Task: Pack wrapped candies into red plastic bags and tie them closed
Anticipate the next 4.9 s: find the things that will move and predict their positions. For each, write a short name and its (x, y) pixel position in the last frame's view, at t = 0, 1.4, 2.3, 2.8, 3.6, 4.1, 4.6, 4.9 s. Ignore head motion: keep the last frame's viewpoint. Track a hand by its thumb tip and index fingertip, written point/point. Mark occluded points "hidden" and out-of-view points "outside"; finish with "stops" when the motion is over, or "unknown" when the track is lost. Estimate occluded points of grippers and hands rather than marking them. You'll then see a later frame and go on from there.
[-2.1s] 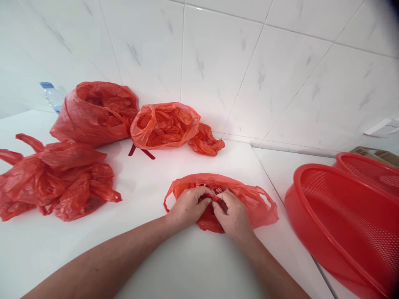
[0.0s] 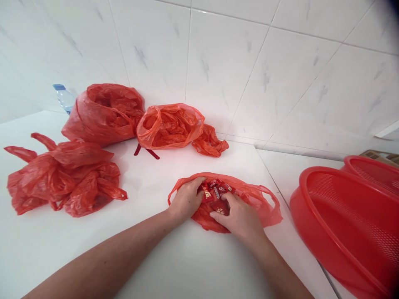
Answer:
red plastic bag with candies: (222, 203) (222, 206) (221, 207) (222, 212) stops
red candy packet with white circles: (224, 199) (227, 197) (231, 194) (222, 197) (222, 200) (219, 202) (220, 208) (220, 208)
red candy with gold print: (206, 190) (206, 190) (206, 190) hidden hidden (207, 188) (218, 191) (218, 192)
left hand: (200, 191)/(208, 180) (206, 195)/(212, 180) (207, 194)/(211, 178) (216, 198)/(218, 197) (210, 191)/(209, 199) (207, 188)/(209, 174) (214, 191)/(216, 189) (213, 192)/(213, 192)
right hand: (215, 211)/(220, 200) (230, 194)/(228, 184) (231, 192)/(233, 182) (230, 193)/(231, 193) (227, 195)/(229, 203) (229, 194)/(229, 191) (222, 197)/(220, 200) (222, 199)/(221, 204)

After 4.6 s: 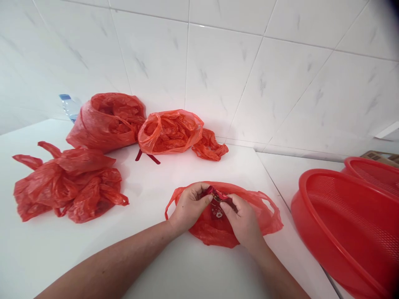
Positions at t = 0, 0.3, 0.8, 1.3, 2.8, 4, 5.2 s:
red candy with gold print: (217, 195) (218, 196) (218, 197) (219, 200) (211, 206) (211, 206) hidden
left hand: (213, 195)/(216, 193) (213, 196)/(213, 196) (214, 197)/(216, 195) (210, 198)/(215, 194) (177, 203)/(173, 186) (185, 169)/(185, 161) (173, 162)/(180, 149)
right hand: (222, 202)/(220, 204) (222, 203)/(221, 208) (224, 202)/(225, 210) (228, 201)/(232, 213) (246, 198)/(244, 196) (269, 192)/(265, 200) (311, 208)/(303, 202)

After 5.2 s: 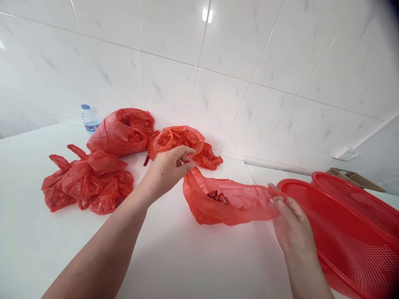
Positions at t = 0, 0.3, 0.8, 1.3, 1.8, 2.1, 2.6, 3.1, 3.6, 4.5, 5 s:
red plastic bag with candies: (224, 202) (221, 200) (219, 193) (216, 194) (215, 200) (219, 206) (217, 209) (214, 213) (213, 218) stops
left hand: (191, 165)/(195, 157) (197, 157)/(199, 147) (188, 170)/(183, 149) (213, 184)/(213, 177) (200, 182)/(206, 182) (205, 190)/(205, 187) (201, 185)/(207, 183) (203, 186)/(202, 187) (212, 193)/(210, 194) (209, 186)/(212, 190) (211, 189)/(215, 189)
right hand: (277, 200)/(274, 197) (275, 169)/(271, 164) (272, 194)/(266, 191) (226, 191)/(226, 178) (234, 194)/(226, 184) (239, 189)/(232, 188) (243, 187)/(234, 194) (227, 197)/(228, 197) (219, 196)/(213, 188) (227, 191)/(213, 196) (217, 199)/(217, 192)

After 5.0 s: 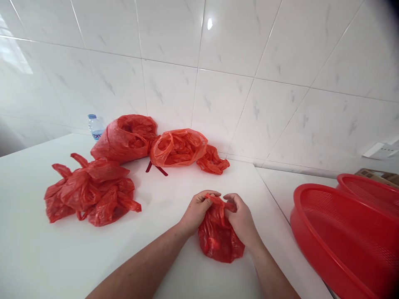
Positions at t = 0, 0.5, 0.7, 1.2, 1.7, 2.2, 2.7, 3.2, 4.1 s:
red plastic bag with candies: (219, 233) (218, 235) (219, 233) (218, 230) (223, 219) (229, 231) (224, 234) (222, 228) (220, 219)
left hand: (216, 197)/(220, 197) (218, 199)/(222, 202) (216, 198)/(218, 199) (216, 199)/(215, 187) (212, 184)/(210, 187) (212, 194)/(209, 197) (213, 194)/(211, 195) (216, 192)/(214, 194) (215, 187)/(219, 184)
right hand: (223, 208)/(224, 200) (225, 209)/(220, 204) (221, 208)/(217, 204) (230, 202)/(229, 194) (242, 200)/(240, 194) (238, 206)/(233, 197) (234, 207)/(232, 201) (235, 201)/(234, 201) (221, 188)/(218, 191)

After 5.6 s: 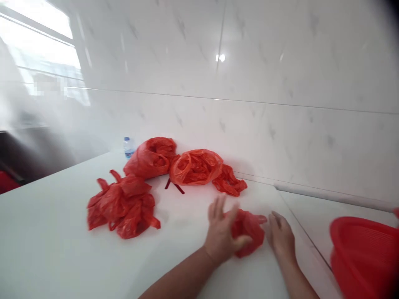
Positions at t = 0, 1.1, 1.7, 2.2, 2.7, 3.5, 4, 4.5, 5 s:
red plastic bag with candies: (247, 233) (150, 224) stops
empty red plastic bag: (233, 184) (233, 184) (235, 207) (246, 206) (249, 221) (246, 216) (240, 218) (239, 237) (250, 251)
left hand: (249, 237)/(237, 204) (180, 237)/(192, 221) (238, 219)/(236, 208) (219, 205)/(220, 207) (218, 197)/(217, 203) (227, 207)/(228, 203) (219, 194)/(210, 177) (222, 229)/(220, 219) (227, 249)/(232, 231)
right hand: (271, 216)/(271, 212) (228, 201)/(231, 185) (240, 214)/(234, 211) (270, 211)/(266, 212) unknown

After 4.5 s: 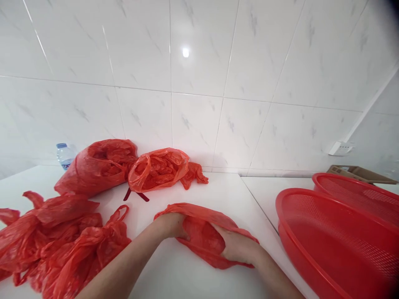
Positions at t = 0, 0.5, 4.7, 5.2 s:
empty red plastic bag: (206, 235) (215, 247) (201, 235) (201, 235)
left hand: (189, 232)/(186, 221) (192, 253)/(197, 231) (200, 254)/(212, 238) (167, 236)/(159, 212)

